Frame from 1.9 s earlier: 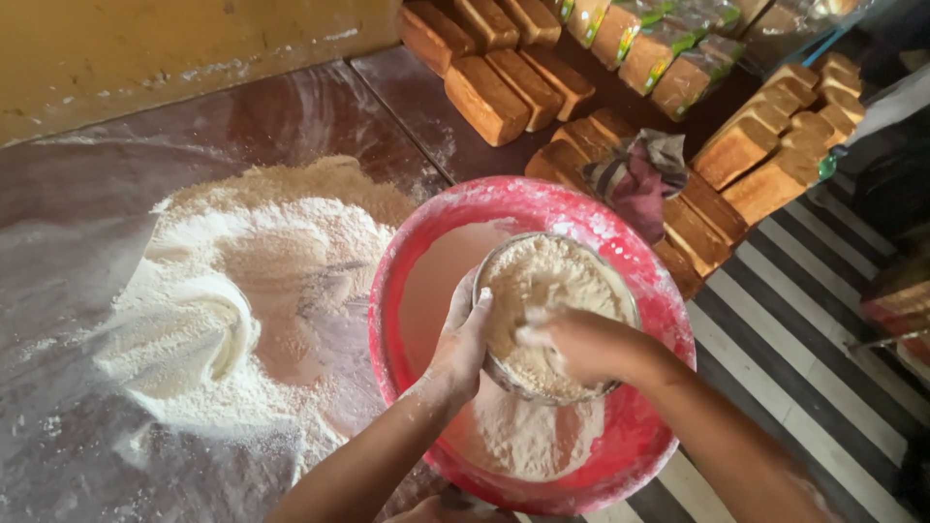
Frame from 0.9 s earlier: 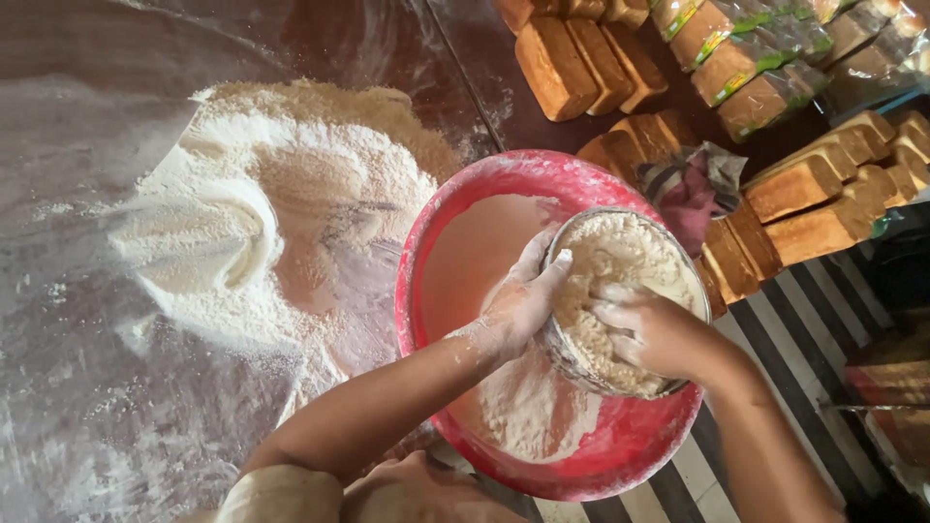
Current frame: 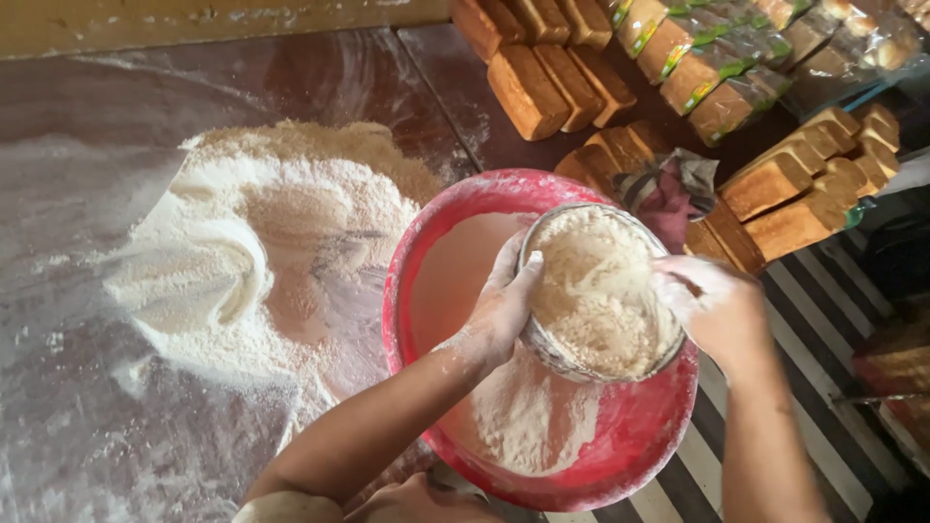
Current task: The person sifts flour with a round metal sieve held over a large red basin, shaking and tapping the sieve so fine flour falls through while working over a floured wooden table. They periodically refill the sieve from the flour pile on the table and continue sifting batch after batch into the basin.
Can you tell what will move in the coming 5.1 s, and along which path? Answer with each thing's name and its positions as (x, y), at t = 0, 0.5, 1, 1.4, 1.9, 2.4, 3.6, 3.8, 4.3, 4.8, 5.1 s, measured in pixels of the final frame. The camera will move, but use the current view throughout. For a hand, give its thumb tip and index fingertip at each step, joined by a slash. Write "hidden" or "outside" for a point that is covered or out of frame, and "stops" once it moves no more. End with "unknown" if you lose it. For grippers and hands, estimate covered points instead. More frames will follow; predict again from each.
round metal sieve: (602, 293) (576, 320) (591, 327) (573, 339) (550, 350) (564, 351) (580, 351) (590, 349) (555, 310) (532, 313) (533, 296)
left hand: (537, 255)/(535, 229) (525, 286)/(517, 257) (470, 344)/(464, 326) (476, 366)/(473, 348) (626, 383)/(637, 329) (622, 455)/(642, 405) (518, 269)/(522, 265) (522, 283)/(521, 273) (507, 292)/(503, 268) (479, 284)/(480, 269) (478, 273)/(480, 260)
right hand: (645, 298)/(640, 278) (626, 360)/(614, 336) (635, 374)/(623, 347) (629, 370)/(613, 338) (619, 384)/(603, 366) (631, 396)/(616, 376) (635, 400)/(633, 364) (642, 392)/(629, 364) (635, 369)/(626, 349) (661, 416)/(679, 403) (616, 438)/(636, 424)

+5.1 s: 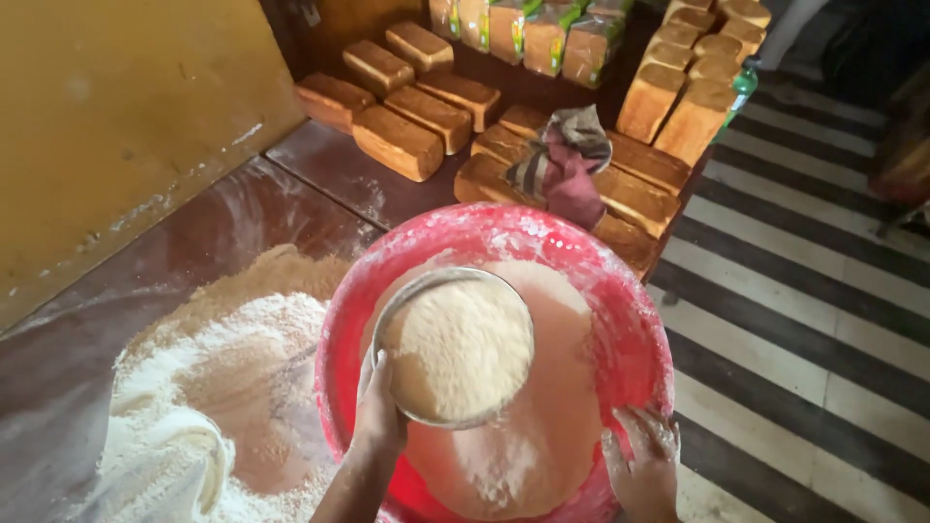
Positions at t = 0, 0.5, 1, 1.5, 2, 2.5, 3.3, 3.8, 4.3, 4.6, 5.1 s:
round metal sieve: (453, 347) (431, 362) (425, 360) (430, 337) (421, 333) (433, 365) (439, 337) (524, 355) (533, 378) (543, 369) (548, 352)
left hand: (383, 360)/(391, 341) (355, 354)/(370, 342) (346, 351)/(364, 340) (357, 350)/(374, 333) (350, 349)/(370, 339) (347, 359)/(366, 340) (366, 356)/(372, 337) (383, 375)/(394, 350) (398, 360)/(424, 332) (399, 367)/(423, 340) (402, 465)/(399, 455)
right hand: (609, 436)/(620, 413) (607, 445)/(619, 423) (610, 446)/(622, 424) (612, 445)/(624, 424) (608, 444)/(619, 424) (615, 445)/(626, 427) (589, 462)/(603, 437) (584, 389)/(569, 355) (603, 392)/(580, 363) (609, 392)/(584, 357) (609, 373)/(594, 341)

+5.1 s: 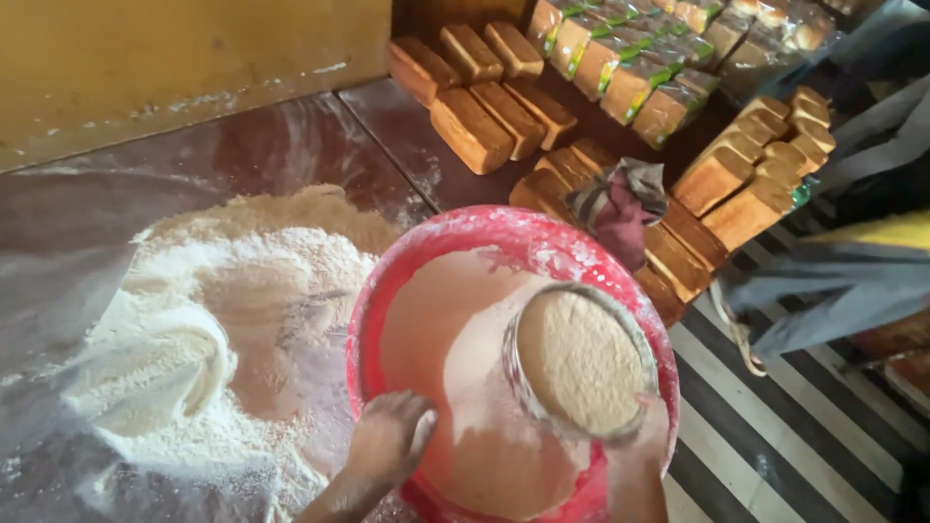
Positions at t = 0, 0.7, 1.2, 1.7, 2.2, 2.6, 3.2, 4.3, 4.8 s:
round metal sieve: (578, 362) (575, 373) (574, 386) (592, 366) (592, 363) (586, 361) (595, 354) (614, 364) (599, 375)
left hand: (428, 416)/(425, 406) (426, 442)/(415, 440) (426, 437)/(418, 432) (428, 438)/(419, 433) (430, 436)/(420, 436) (433, 437)/(421, 440) (432, 435)/(427, 430) (437, 437)/(425, 439) (433, 439)/(423, 438)
right hand: (636, 396)/(622, 366) (641, 388)/(621, 354) (646, 390)/(620, 363) (658, 390)/(645, 357) (659, 388)/(649, 355) (649, 384)/(630, 350) (659, 389)/(639, 358) (683, 386)/(657, 362) (679, 384)/(652, 357)

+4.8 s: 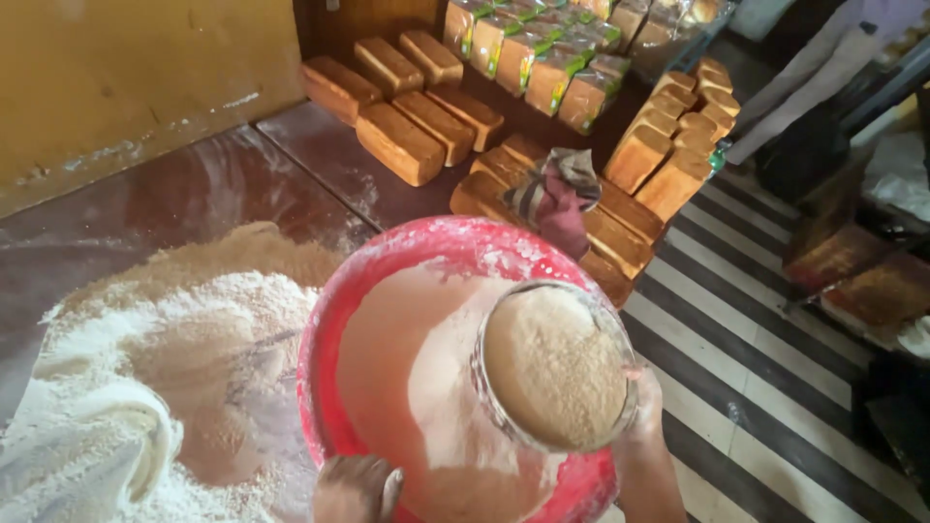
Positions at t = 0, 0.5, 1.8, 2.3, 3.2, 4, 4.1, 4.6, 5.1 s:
round metal sieve: (555, 368) (552, 347) (545, 345) (548, 368) (565, 337) (547, 355) (549, 329) (551, 333) (546, 351)
left hand: (397, 470)/(387, 471) (396, 472)/(389, 467) (386, 459)/(378, 453) (391, 459)/(386, 454) (405, 466)/(391, 471) (405, 469)/(395, 468) (404, 469)/(393, 470) (399, 467)/(394, 457) (398, 466)/(392, 457)
right hand: (630, 363)/(602, 340) (623, 356)/(600, 323) (617, 365)/(596, 341) (618, 366)/(603, 338) (632, 350)/(606, 329) (615, 352)/(583, 328) (615, 348)/(584, 326) (617, 351)/(591, 327) (610, 357)/(584, 334)

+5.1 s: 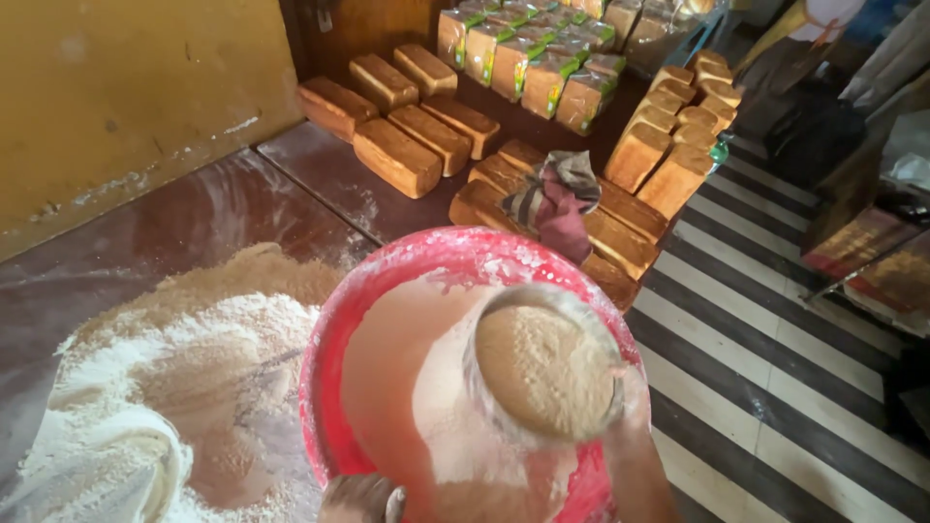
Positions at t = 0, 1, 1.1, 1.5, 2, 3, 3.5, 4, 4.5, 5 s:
round metal sieve: (545, 365) (542, 362) (542, 364) (548, 349) (539, 350) (522, 368) (477, 420) (455, 400) (419, 355) (409, 355)
left hand: (398, 489)/(394, 480) (394, 492)/(389, 485) (395, 495)/(390, 489) (392, 501)/(382, 502) (395, 502)/(385, 501) (394, 476)/(390, 466) (415, 412)/(410, 377) (373, 386)/(373, 360) (350, 372)/(366, 356) (343, 375)/(352, 349)
right hand: (609, 369)/(583, 345) (609, 370)/(591, 338) (606, 370)/(586, 336) (608, 368)/(587, 338) (598, 365)/(570, 351) (593, 364)/(573, 349) (553, 372)/(524, 369) (592, 444)/(596, 422) (580, 472)/(583, 454) (575, 473)/(577, 453)

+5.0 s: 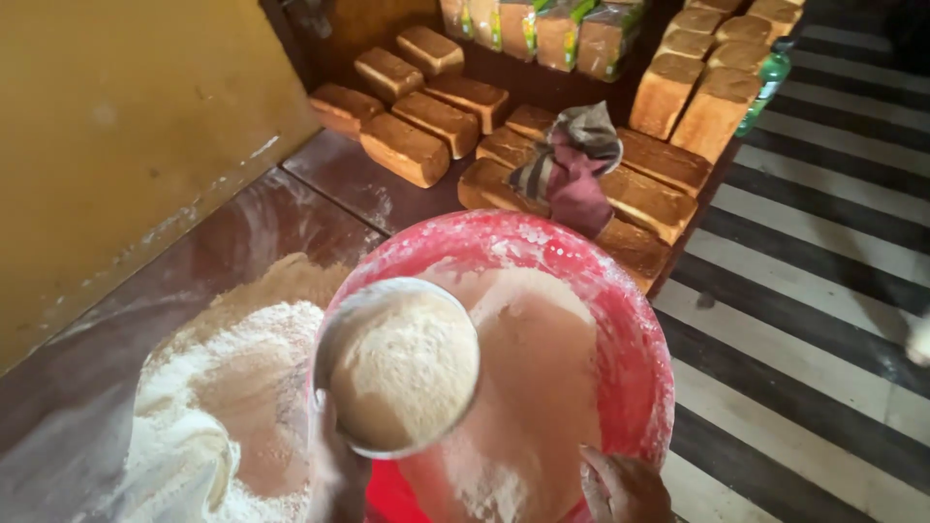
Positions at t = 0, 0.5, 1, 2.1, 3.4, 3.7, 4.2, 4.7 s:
round metal sieve: (397, 368) (389, 410) (374, 368) (434, 446) (458, 486) (430, 490) (441, 506) (460, 517)
large red plastic basin: (493, 375) (493, 378) (478, 361) (501, 406) (466, 413) (454, 440) (464, 425) (466, 422)
left hand: (327, 397)/(344, 368) (312, 415)/(331, 387) (300, 392)/(329, 352) (364, 506)/(367, 472) outside outside outside outside
right hand: (588, 471)/(589, 450) (589, 463)/(589, 444) (587, 457)/(585, 440) (601, 389)/(589, 374) (538, 278)/(514, 249) (512, 272)/(489, 246) (517, 269)/(493, 241) (518, 267)/(494, 238)

